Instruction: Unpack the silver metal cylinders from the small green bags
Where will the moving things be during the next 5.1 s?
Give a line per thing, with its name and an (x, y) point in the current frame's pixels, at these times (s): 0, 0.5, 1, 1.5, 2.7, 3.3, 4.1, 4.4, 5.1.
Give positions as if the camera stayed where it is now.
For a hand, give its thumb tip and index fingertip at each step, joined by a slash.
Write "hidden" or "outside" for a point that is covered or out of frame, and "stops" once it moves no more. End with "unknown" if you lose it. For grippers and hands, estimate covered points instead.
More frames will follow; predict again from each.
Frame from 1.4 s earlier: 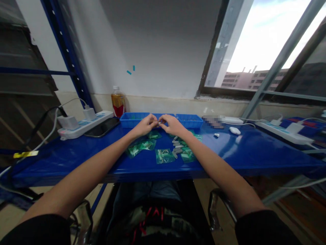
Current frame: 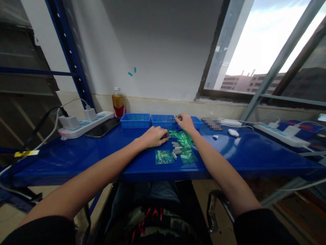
silver metal cylinder: hidden (164, 128) (161, 121) (160, 121) hidden hidden hidden hidden hidden
silver metal cylinder: hidden hidden hidden hidden (165, 129) (160, 122) (177, 116) hidden hidden
left hand: (168, 140)/(168, 138) (162, 130)/(161, 132) (160, 123)/(159, 124) (159, 121)/(160, 127) (162, 129)/(161, 131) (160, 124)/(159, 121) (166, 136)/(164, 135) (172, 146)/(177, 142) (165, 132)/(162, 135)
right hand: (175, 118)/(177, 119) (167, 121)/(167, 121) (162, 122)/(163, 126) (162, 121)/(163, 122) (168, 120)/(168, 119) (162, 122)/(162, 127) (177, 115)/(178, 118) (177, 117)/(178, 118) (167, 120)/(166, 120)

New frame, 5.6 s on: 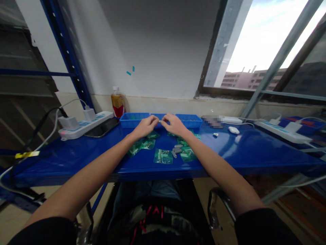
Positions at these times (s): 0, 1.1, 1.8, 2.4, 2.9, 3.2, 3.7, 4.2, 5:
small green bag: (153, 135) (153, 135) (153, 136) (152, 132) (153, 122) (148, 115) (130, 108) (129, 108) (133, 119)
small green bag: (147, 144) (147, 144) (147, 144) (147, 144) (147, 144) (147, 144) (147, 144) (146, 143) (159, 123)
silver metal cylinder: (160, 121) (177, 114) hidden hidden hidden hidden hidden hidden hidden
left hand: (159, 121)/(158, 124) (152, 135)/(151, 127) (153, 135)/(149, 136) (154, 128)/(151, 131) (155, 120)/(155, 124) (148, 118)/(148, 115) (133, 109)/(127, 106) (134, 114)/(126, 104) (157, 118)/(154, 128)
right hand: (161, 122)/(162, 124) (178, 114)/(178, 115) (174, 114)/(174, 112) (154, 134)/(156, 133) (158, 121)/(155, 122) (155, 127)/(155, 126) (145, 146)/(146, 140) (146, 148)/(146, 139) (162, 125)/(158, 123)

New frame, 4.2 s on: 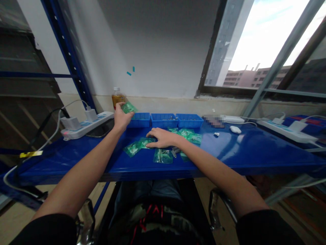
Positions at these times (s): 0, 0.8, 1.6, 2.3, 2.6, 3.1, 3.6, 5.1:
small green bag: (129, 108) (134, 118) (134, 118) hidden hidden hidden hidden hidden
small green bag: (146, 142) (158, 123) (162, 113) (153, 123) (151, 121) (159, 116) (159, 116) (156, 114)
left hand: (134, 113)/(127, 104) (157, 118)/(154, 127) (159, 122)/(161, 114) (154, 116)/(151, 121) (153, 115)/(149, 120) (159, 121)/(158, 119) (158, 119)/(155, 119) (152, 114)/(151, 114)
right hand: (146, 147)/(147, 139) (162, 124)/(159, 123) (161, 115)/(159, 115) (154, 125)/(152, 119) (154, 125)/(152, 123) (158, 115)/(156, 119) (156, 119)/(159, 120) (160, 117)/(167, 121)

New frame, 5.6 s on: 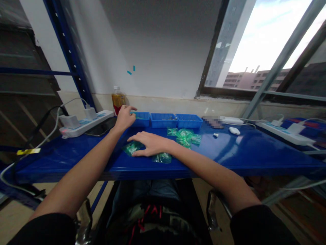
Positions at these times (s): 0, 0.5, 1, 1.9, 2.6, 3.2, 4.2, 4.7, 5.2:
small green bag: (132, 147) (149, 138) (150, 138) (150, 138) (150, 138) (149, 137) (150, 127) (153, 123) (157, 117)
left hand: (133, 115)/(137, 110) (148, 116)/(149, 115) (146, 106)/(151, 109) (146, 102)/(154, 107) (146, 102)/(152, 104) (152, 115)/(150, 121) (154, 122)/(154, 123) (154, 120)/(154, 117) (151, 115)/(150, 115)
right hand: (134, 155)/(129, 142) (149, 134)/(150, 130) (155, 130)/(154, 129) (150, 132)/(156, 130) (152, 129)/(158, 131) (151, 141)/(153, 136) (153, 128)/(153, 126) (154, 123)/(156, 120) (162, 119)/(162, 116)

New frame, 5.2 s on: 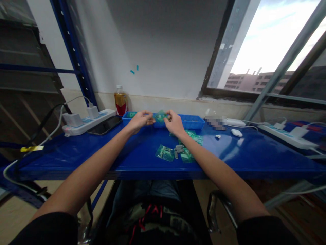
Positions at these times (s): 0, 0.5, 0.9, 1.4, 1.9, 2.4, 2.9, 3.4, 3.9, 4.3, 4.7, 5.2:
small green bag: (160, 117) (154, 116) (162, 117) (146, 112) (139, 117) hidden hidden hidden hidden hidden hidden hidden
small green bag: (166, 153) (166, 153) (166, 153) (166, 153) (166, 153) (163, 152) (160, 147) (160, 123) (164, 119) (158, 117) (162, 118) (161, 113)
left hand: (153, 115)/(153, 115) (151, 114)/(150, 118) (163, 124)/(159, 126) (143, 109)/(139, 113) (164, 136)/(159, 137) (161, 144)/(160, 142) (159, 140)/(157, 141) (158, 117)/(152, 122) (156, 117)/(151, 124) (155, 116)/(151, 121) (157, 122)/(158, 120) (159, 119)/(157, 125)
right hand: (165, 119)/(164, 116) (157, 124)/(158, 121) (163, 117)/(161, 121) (163, 119)/(160, 118) (168, 119)/(166, 117) (164, 123)/(160, 121) (166, 121)/(162, 122) (156, 122)/(159, 119) (163, 117)/(166, 116) (162, 123)/(156, 119) (162, 112)/(162, 123) (163, 114)/(165, 114)

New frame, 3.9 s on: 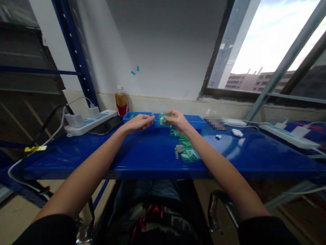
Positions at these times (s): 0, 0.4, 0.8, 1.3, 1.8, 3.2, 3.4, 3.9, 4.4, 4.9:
small green bag: (165, 120) (158, 117) (162, 119) (161, 113) (158, 118) (160, 114) (163, 119) (162, 119) (161, 120) (131, 104)
left hand: (157, 117)/(152, 125) (156, 116)/(151, 121) (158, 122)/(158, 120) (159, 120)/(157, 125) (158, 125)/(159, 126) (159, 119)/(155, 120) (158, 123)/(157, 124) (157, 125)/(158, 124) (159, 124)/(155, 117) (130, 108)/(127, 107)
right hand: (163, 118)/(166, 117) (162, 123)/(157, 120) (162, 113)/(163, 123) (163, 115)/(165, 114) (162, 119)/(163, 120) (165, 117)/(165, 120) (166, 111)/(163, 121) (163, 116)/(162, 119) (161, 123)/(159, 118) (177, 107)/(177, 114)

